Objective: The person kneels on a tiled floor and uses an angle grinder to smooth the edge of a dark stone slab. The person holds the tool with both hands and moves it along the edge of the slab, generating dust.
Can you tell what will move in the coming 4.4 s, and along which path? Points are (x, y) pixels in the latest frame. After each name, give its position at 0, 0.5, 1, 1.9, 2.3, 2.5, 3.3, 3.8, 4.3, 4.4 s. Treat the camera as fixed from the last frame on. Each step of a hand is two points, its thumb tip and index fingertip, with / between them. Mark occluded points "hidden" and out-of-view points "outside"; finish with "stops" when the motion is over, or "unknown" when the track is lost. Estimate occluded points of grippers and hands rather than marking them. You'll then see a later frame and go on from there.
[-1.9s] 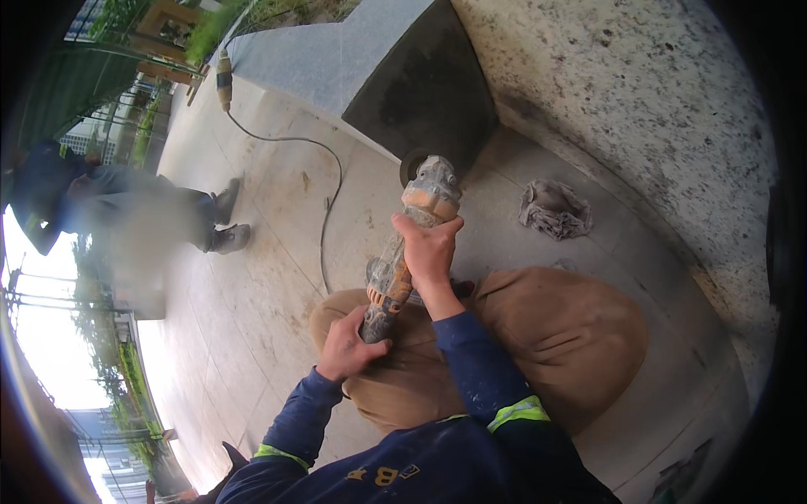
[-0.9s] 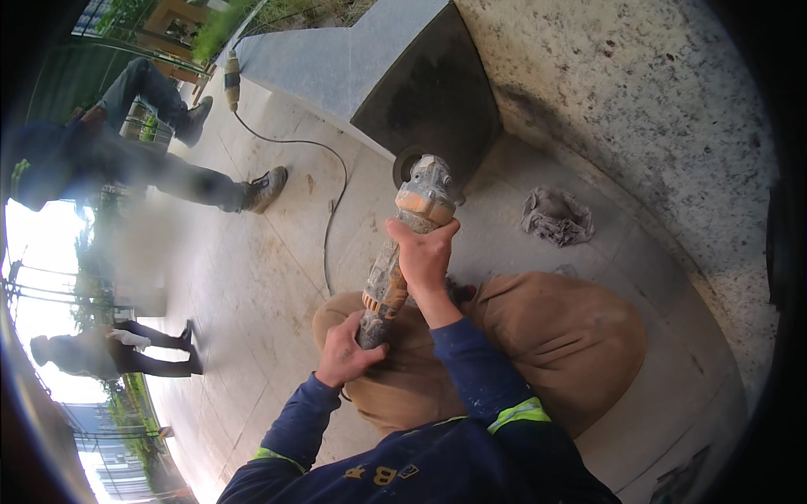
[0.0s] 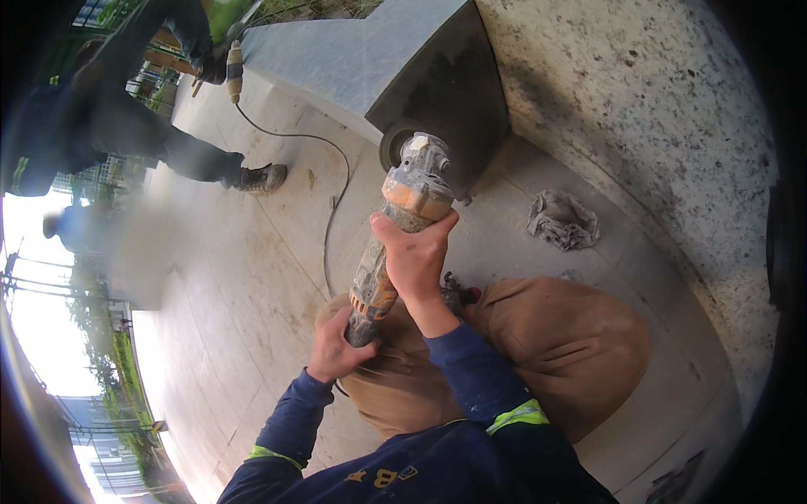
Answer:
dusty orange and grey angle grinder: (391, 236) (396, 238) (454, 235) (472, 249) (446, 242) (444, 239) (444, 234) (450, 225) (447, 230) (449, 224)
left hand: (377, 343)/(367, 307) (377, 343)/(365, 306) (413, 334)/(406, 297) (438, 322)/(427, 293) (417, 316)/(404, 287) (414, 310)/(402, 280) (418, 303)/(403, 273) (422, 295)/(409, 263) stops
right hand: (377, 215)/(423, 202) (385, 216)/(428, 205) (462, 207)/(487, 200) (482, 218)/(492, 221) (454, 215)/(458, 219) (450, 213)/(456, 221) (452, 209)/(462, 217) (461, 198)/(471, 207) stops

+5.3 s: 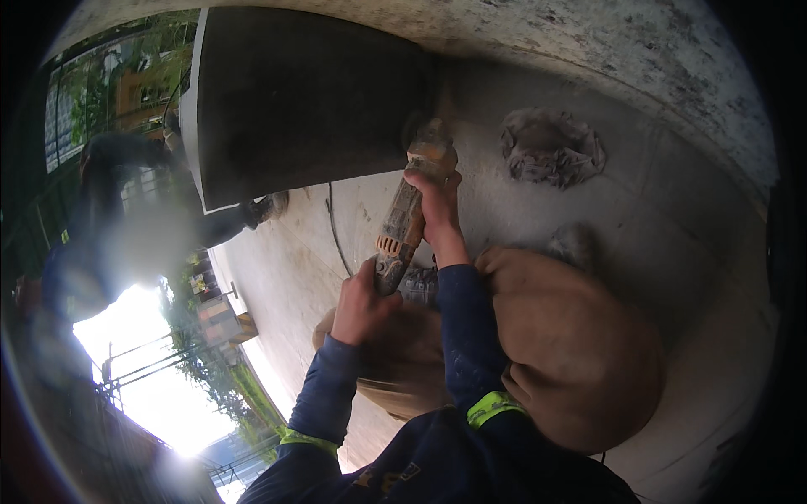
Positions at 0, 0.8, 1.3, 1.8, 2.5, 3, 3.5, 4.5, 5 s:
dusty orange and grey angle grinder: (410, 204) (420, 205) (414, 199) (416, 192) (422, 195) (422, 193) (420, 191) (424, 189) (450, 202)
left hand: (399, 295)/(379, 265) (409, 292)/(388, 261) (407, 288)/(386, 260) (411, 284)/(390, 262) (419, 285)/(397, 259) (416, 279)/(395, 258) (417, 280)/(395, 258) (419, 276)/(398, 254) (428, 299)/(405, 273)
right hand: (409, 173)/(436, 167) (415, 172)/(445, 165) (407, 167)/(442, 158) (408, 164)/(445, 154) (414, 163)/(449, 153) (414, 159)/(448, 148) (412, 159)/(447, 145) (415, 156)/(449, 141) (458, 165)/(464, 155)

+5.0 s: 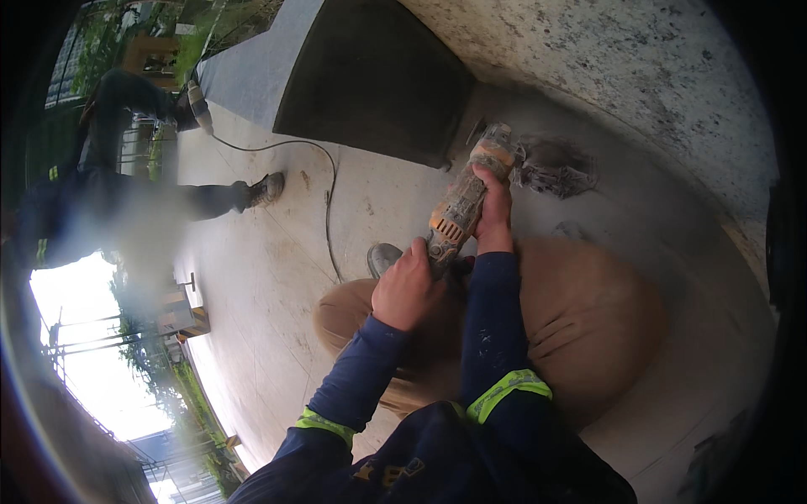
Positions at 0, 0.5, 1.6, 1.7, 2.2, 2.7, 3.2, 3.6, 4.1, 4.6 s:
dusty orange and grey angle grinder: (468, 197) (455, 215) (416, 227) (416, 227) (415, 222) (418, 224) (430, 217) (428, 221) (408, 225) (412, 229)
left hand: (440, 281)/(422, 254) (433, 300)/(411, 274) (393, 308)/(378, 283) (393, 308)/(378, 282) (389, 266)/(379, 284) (409, 291)/(381, 274) (410, 277)/(388, 267) (413, 296)/(373, 270) (372, 315)/(357, 298) (388, 315)/(375, 293)
right hand: (477, 167)/(478, 163) (463, 186)/(459, 188) (412, 202)/(441, 203) (414, 199)/(442, 202) (412, 197)/(444, 196) (416, 199)/(444, 199) (430, 190)/(458, 186) (432, 193)/(457, 189) (415, 195)/(443, 198) (416, 199)/(442, 199)

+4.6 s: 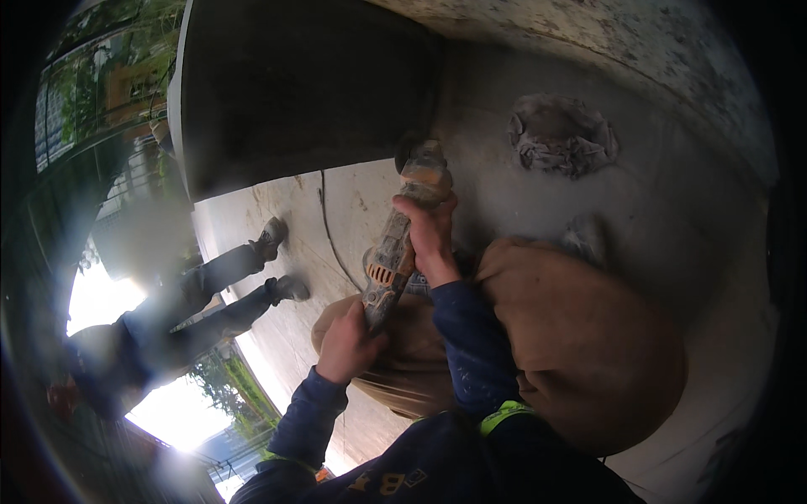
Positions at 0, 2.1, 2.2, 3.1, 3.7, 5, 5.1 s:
dusty orange and grey angle grinder: (400, 233) (409, 227) (409, 225) (421, 213) (423, 178) (428, 148) (424, 145)
left hand: (384, 332)/(367, 310) (386, 332)/(367, 309) (387, 333)/(368, 309) (409, 313)/(387, 298) (415, 284)/(393, 267) (426, 261)/(419, 243) (423, 258)/(415, 242)
right hand: (398, 198)/(434, 187) (407, 188)/(435, 181) (411, 186)/(435, 180) (413, 177)/(448, 165) (411, 140)/(454, 127) (415, 114)/(460, 98) (414, 107)/(453, 93)

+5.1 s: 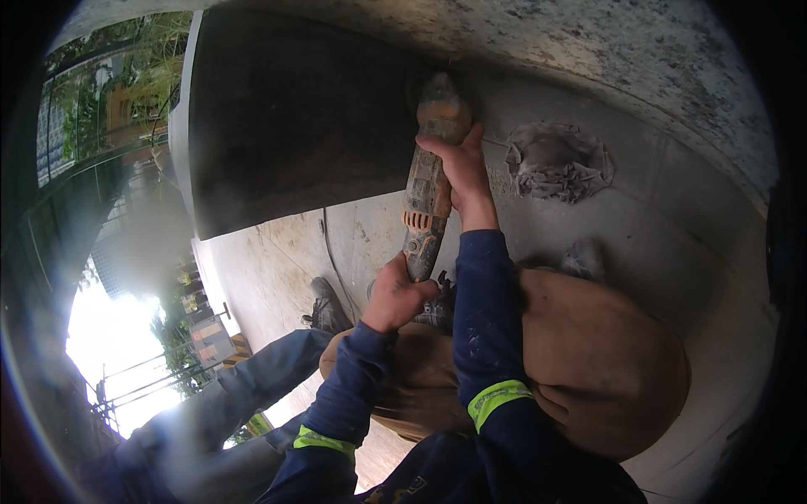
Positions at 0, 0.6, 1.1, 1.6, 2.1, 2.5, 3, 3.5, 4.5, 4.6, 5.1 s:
dusty orange and grey angle grinder: (430, 175) (432, 175) (436, 173) (435, 173) (433, 172) (434, 166) (433, 165) (447, 203) (417, 239) (416, 240) (426, 190)
left hand: (432, 285)/(423, 269) (434, 291)/(428, 274) (440, 284)/(430, 271) (444, 284)/(434, 273) (444, 285)/(435, 272) (442, 278)/(430, 268) (445, 281)/(434, 272) (435, 315)/(425, 296) (406, 349)/(396, 328) (405, 348)/(396, 327) (414, 303)/(405, 286)
right hand: (421, 139)/(457, 123) (419, 140)/(475, 115) (423, 136)/(477, 112) (423, 134)/(475, 109) (422, 131)/(473, 106) (424, 125)/(473, 103) (424, 127)/(477, 102) (438, 155)/(485, 134) (421, 190)/(447, 184) (421, 190)/(446, 184) (425, 138)/(450, 139)

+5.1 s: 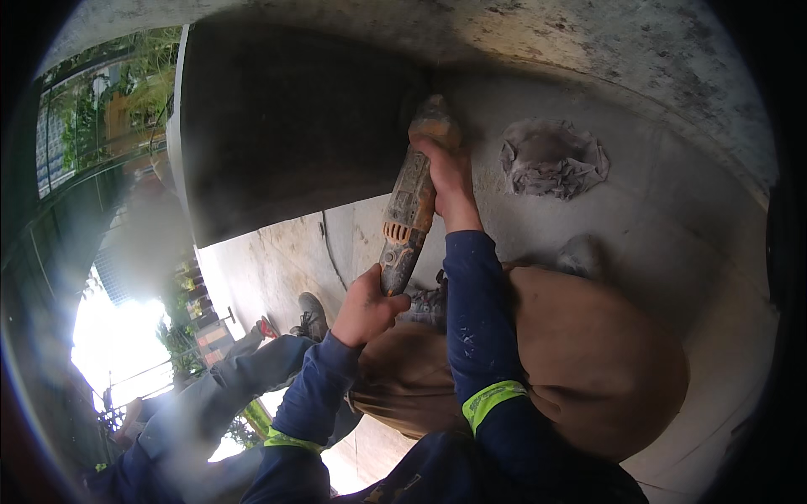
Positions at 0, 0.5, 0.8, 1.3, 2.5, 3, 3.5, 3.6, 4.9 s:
dusty orange and grey angle grinder: (415, 192) (416, 204) (418, 202) (422, 202) (420, 222) (418, 199) (433, 181) (426, 187) (440, 177)
left hand: (404, 303)/(396, 288) (407, 312)/(398, 298) (410, 308)/(400, 294) (412, 306)/(401, 290) (401, 316)/(382, 298) (421, 300)/(402, 285) (427, 285)/(407, 270) (426, 286)/(405, 271) (446, 279)/(432, 265)
right hand: (413, 141)/(440, 142) (415, 153)/(444, 155) (417, 149)/(444, 153) (416, 148)/(439, 143) (416, 182)/(451, 172) (407, 162)/(449, 149) (420, 143)/(455, 137) (417, 145)/(452, 138) (430, 135)/(445, 122)

